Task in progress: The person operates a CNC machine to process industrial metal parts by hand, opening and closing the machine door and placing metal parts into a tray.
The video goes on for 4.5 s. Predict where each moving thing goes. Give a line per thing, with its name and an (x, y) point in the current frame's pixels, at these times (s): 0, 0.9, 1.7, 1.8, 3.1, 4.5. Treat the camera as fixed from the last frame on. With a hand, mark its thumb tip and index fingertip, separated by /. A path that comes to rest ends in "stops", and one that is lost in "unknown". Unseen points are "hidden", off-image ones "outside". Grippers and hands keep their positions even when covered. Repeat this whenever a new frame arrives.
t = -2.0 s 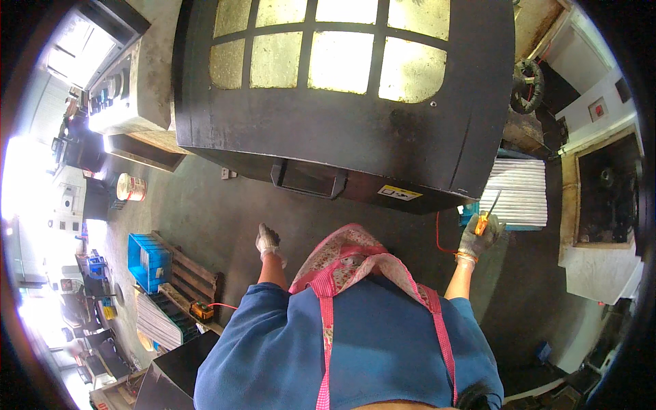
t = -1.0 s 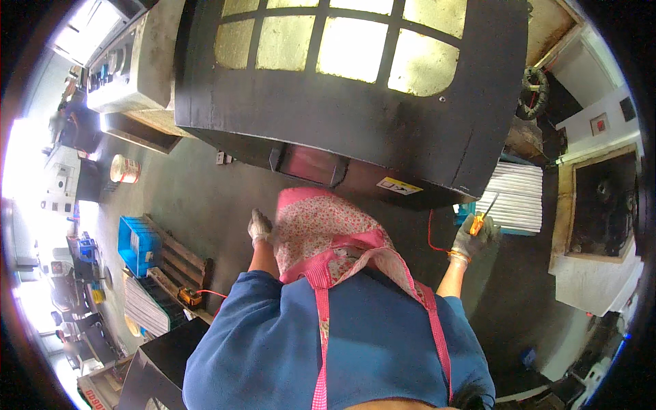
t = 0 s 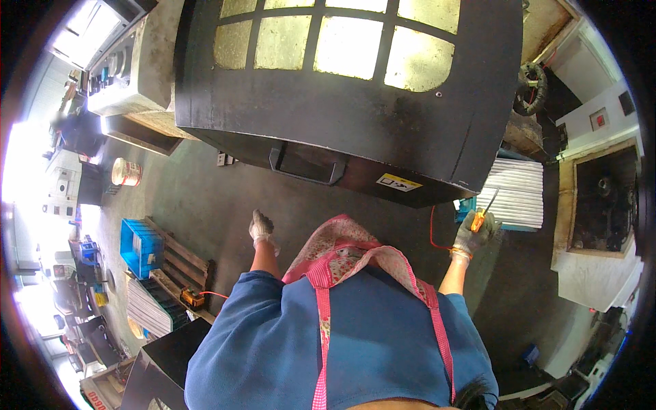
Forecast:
left hand: (254, 208)/(260, 215) (254, 209)/(262, 215) (251, 166)/(245, 158) (256, 166)/(248, 155) (345, 190)/(330, 169) (346, 189)/(331, 175)

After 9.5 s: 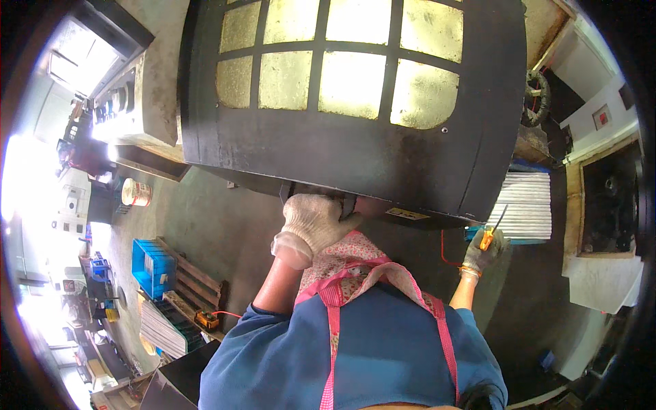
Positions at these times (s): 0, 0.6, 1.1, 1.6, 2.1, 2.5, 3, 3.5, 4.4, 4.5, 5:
black CNC sliding door with grid window: (346, 107) (347, 106) (347, 106) (348, 101) (344, 54) (345, 58) (288, 48) (252, 59) (298, 54) (299, 54) (312, 57)
left hand: (357, 220)/(339, 208) (358, 218)/(341, 206) (356, 221)/(336, 213) (358, 216)/(343, 201) (354, 224)/(331, 217) (349, 224)/(335, 213) (289, 202)/(281, 195) (266, 212)/(265, 193) (301, 198)/(290, 189) (301, 198)/(291, 189) (306, 197)/(296, 192)

